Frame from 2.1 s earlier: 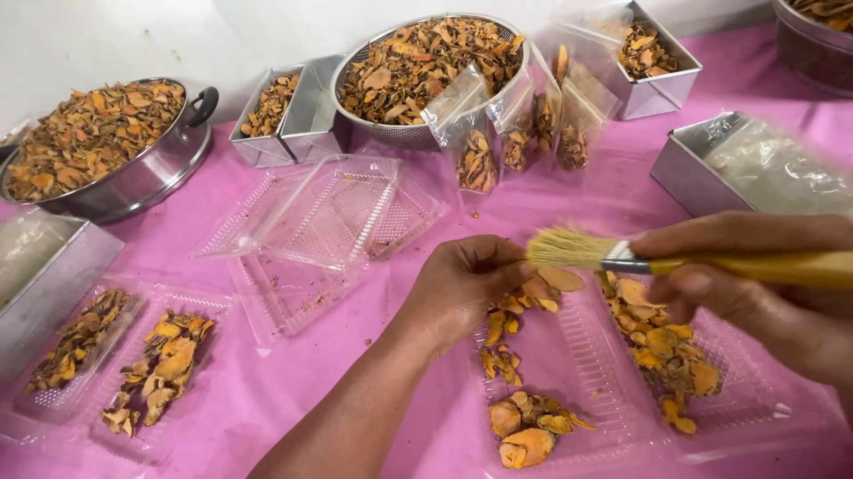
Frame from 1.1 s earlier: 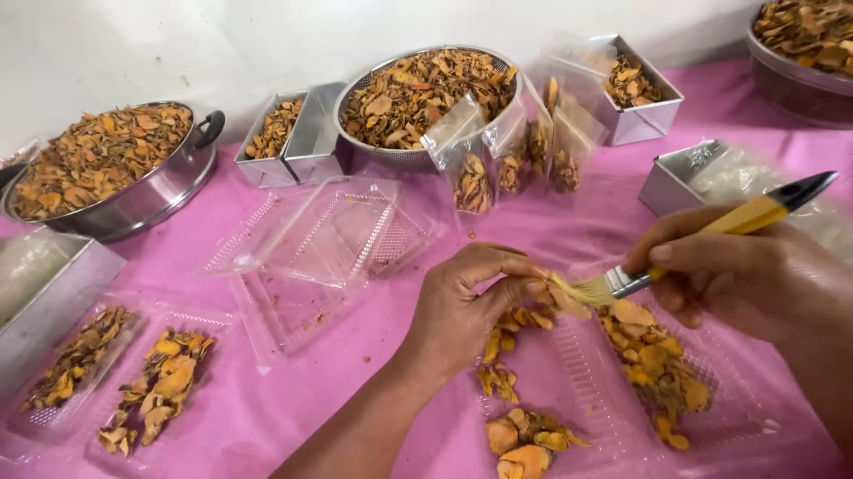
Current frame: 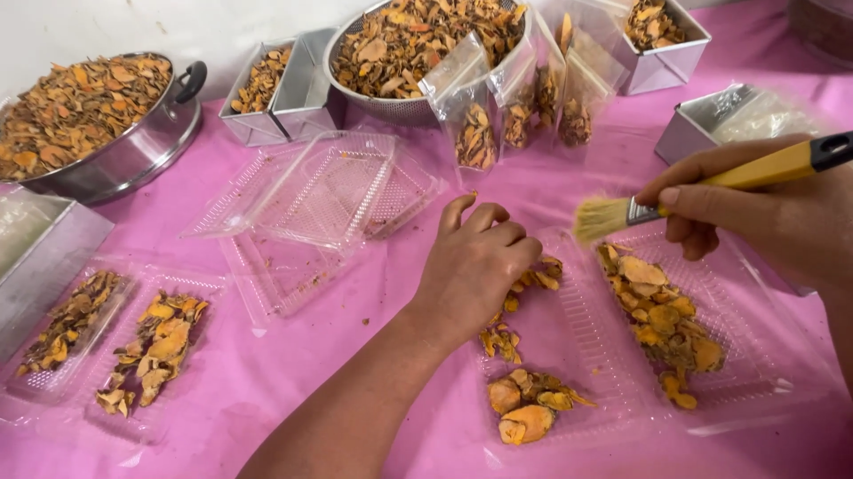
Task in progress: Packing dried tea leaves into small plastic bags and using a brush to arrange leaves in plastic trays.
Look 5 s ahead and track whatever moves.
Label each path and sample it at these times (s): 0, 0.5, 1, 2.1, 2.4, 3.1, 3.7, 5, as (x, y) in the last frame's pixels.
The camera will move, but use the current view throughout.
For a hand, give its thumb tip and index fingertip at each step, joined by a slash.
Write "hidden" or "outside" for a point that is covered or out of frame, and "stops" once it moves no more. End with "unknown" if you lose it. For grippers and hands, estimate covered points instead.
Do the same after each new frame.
yellow-handled brush: (720, 185) (710, 184) (700, 191) (607, 318) (656, 331) (675, 271) (687, 248) (697, 279)
round tan dried slice: (504, 395) (504, 395) (504, 395) (504, 395) (504, 395) (518, 358) (529, 330) (539, 272)
left hand: (515, 257)/(522, 258) (526, 271)/(532, 282) (474, 347)/(484, 363) (435, 287)/(469, 244) (434, 273)/(463, 255) (529, 381)/(530, 386) (525, 327)/(548, 332) (543, 290)/(552, 263)
right hand: (665, 194)/(643, 195) (655, 188)/(636, 190) (651, 199)/(629, 197) (581, 349)/(540, 335) (626, 346)/(570, 324) (634, 288)/(597, 255) (664, 258)/(622, 227) (655, 301)/(623, 297)

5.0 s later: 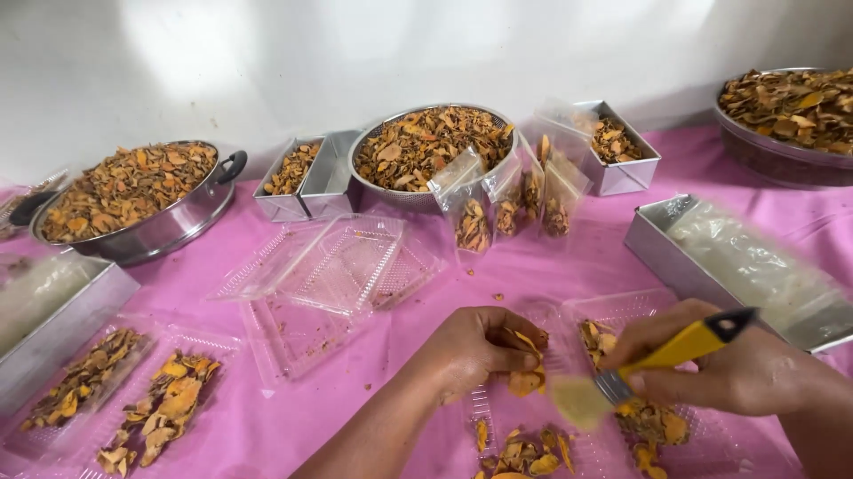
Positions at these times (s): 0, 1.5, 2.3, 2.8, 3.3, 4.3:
yellow-handled brush: (660, 359) (683, 278) (670, 305) (646, 344) (631, 460) (638, 420)
round tan dried slice: (526, 349) (537, 344) (525, 336) (522, 326) hidden hidden
left hand: (531, 367)/(538, 341) (535, 331)/(535, 313) (520, 316)/(518, 299) (514, 313)/(512, 292) (507, 340)/(529, 331) (519, 356)/(538, 337)
right hand: (626, 378)/(600, 374) (667, 280)/(647, 279) (642, 309)/(618, 312) (609, 358)/(590, 351) (446, 322)/(452, 316) (645, 391)/(696, 414)

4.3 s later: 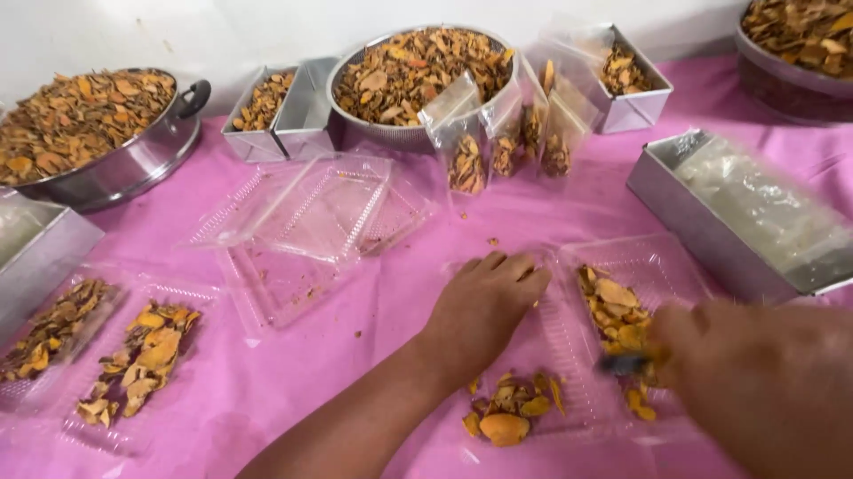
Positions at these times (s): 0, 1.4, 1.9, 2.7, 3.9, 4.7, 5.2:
yellow-handled brush: (640, 361) (668, 242) (673, 241) (670, 261) (667, 238) (680, 245) (690, 249)
large orange dried slice: (504, 428) (504, 428) (504, 428) (504, 428) (504, 428) (518, 343) (534, 345)
left hand: (520, 298)/(542, 279) (521, 331)/(547, 269) (520, 305)/(530, 236) (516, 295)/(516, 214) (515, 362)/(518, 366) (517, 326)/(527, 326) (526, 327)/(533, 326)
right hand: (649, 332)/(700, 354) (669, 219)/(654, 231) (649, 231)/(642, 242) (615, 258)/(612, 272) (652, 218)/(661, 221) (654, 232)/(649, 236) (649, 245)/(641, 244)

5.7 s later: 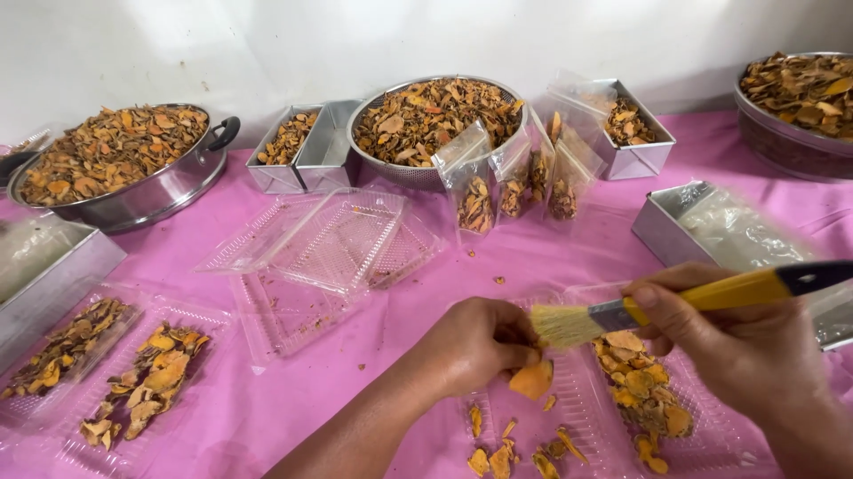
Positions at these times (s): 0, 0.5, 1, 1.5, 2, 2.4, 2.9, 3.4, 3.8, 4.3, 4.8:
yellow-handled brush: (693, 299) (646, 313) (653, 318) (703, 258) (659, 303) (671, 286) (676, 289) (679, 302) (682, 293) stops
large orange dried slice: (532, 379) (526, 306) (522, 304) (534, 307) (531, 304) hidden hidden hidden hidden hidden hidden
left hand: (528, 358)/(537, 349) (525, 308)/(525, 292) (519, 289)/(516, 274) (523, 297)/(531, 280) (523, 294)/(527, 281) (515, 317)/(522, 316) (538, 405)/(531, 420) (538, 341)/(553, 343) (501, 306)/(510, 313) (549, 466)/(547, 471) (527, 443)/(524, 449)
right hand: (638, 297)/(630, 292) (606, 312)/(600, 310) (607, 305)/(608, 329) (665, 254)/(639, 264) (626, 292)/(620, 315) (646, 252)/(637, 273) (647, 252)/(641, 277) (653, 276)/(637, 284) (631, 269)/(632, 289) (646, 260)/(644, 282) (642, 259)/(642, 287)

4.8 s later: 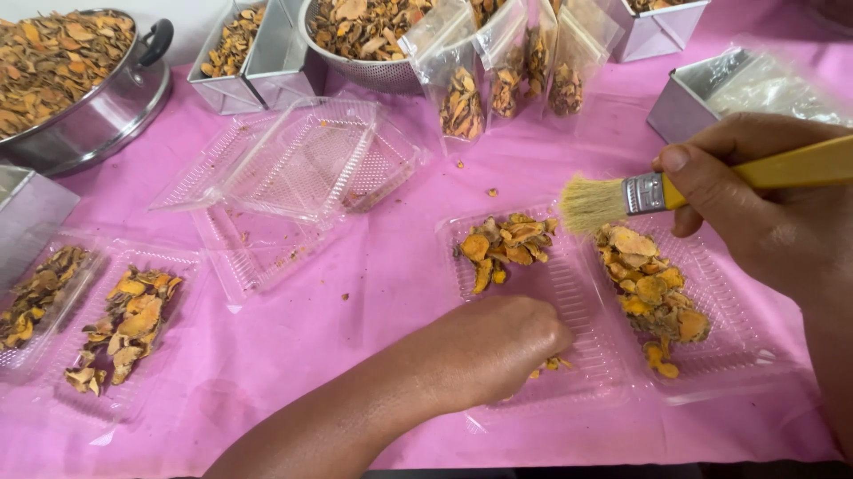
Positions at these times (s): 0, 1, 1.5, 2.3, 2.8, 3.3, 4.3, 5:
yellow-handled brush: (706, 184) (744, 181) (724, 195) (708, 192) (712, 186) (712, 199) (694, 213) (704, 213)
small narrow dried slice: hidden (541, 227) (510, 196) hidden hidden hidden hidden hidden
left hand: (525, 360)/(522, 367) (541, 232)/(540, 222) (504, 199)/(509, 191) (527, 366)/(519, 372) (536, 237)/(548, 202) (486, 253)/(502, 247) (520, 366)/(522, 381) (495, 215)/(504, 207)
right hand: (667, 146)/(664, 181) (661, 169)/(659, 161) (636, 189)/(629, 210) (650, 168)/(646, 192) (696, 169)/(668, 174) (650, 177)/(648, 198) (643, 182)/(641, 206) (632, 201)/(623, 212)

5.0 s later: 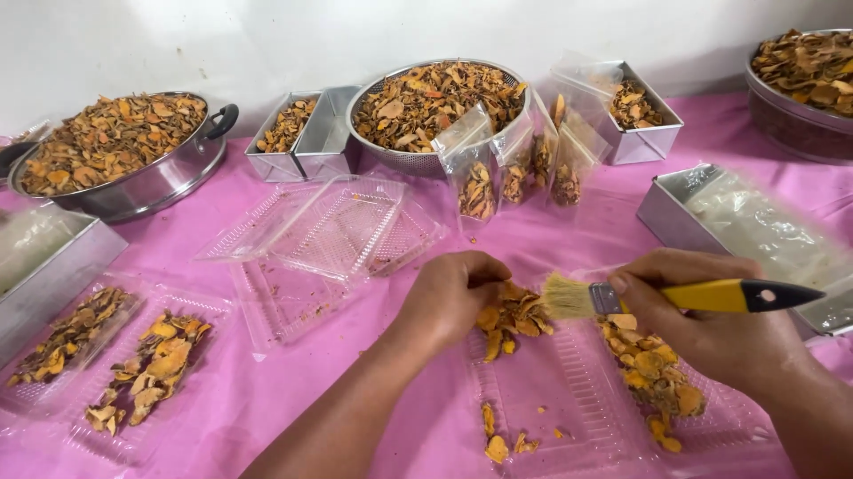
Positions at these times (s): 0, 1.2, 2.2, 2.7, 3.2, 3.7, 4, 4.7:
yellow-handled brush: (680, 297) (670, 310) (692, 299) (698, 283) (694, 278) (684, 288) stops
left hand: (500, 286)/(508, 279) (496, 447)/(506, 458) (515, 375)/(528, 387) (506, 295)/(510, 283) (524, 362)/(530, 365) (509, 435)/(515, 447) (511, 416)/(514, 418) (492, 432)/(503, 446)
right hand: (618, 282)/(611, 291) (602, 297)/(596, 300) (626, 282)/(615, 285) (630, 265)/(628, 286) (635, 263)/(628, 273) stops

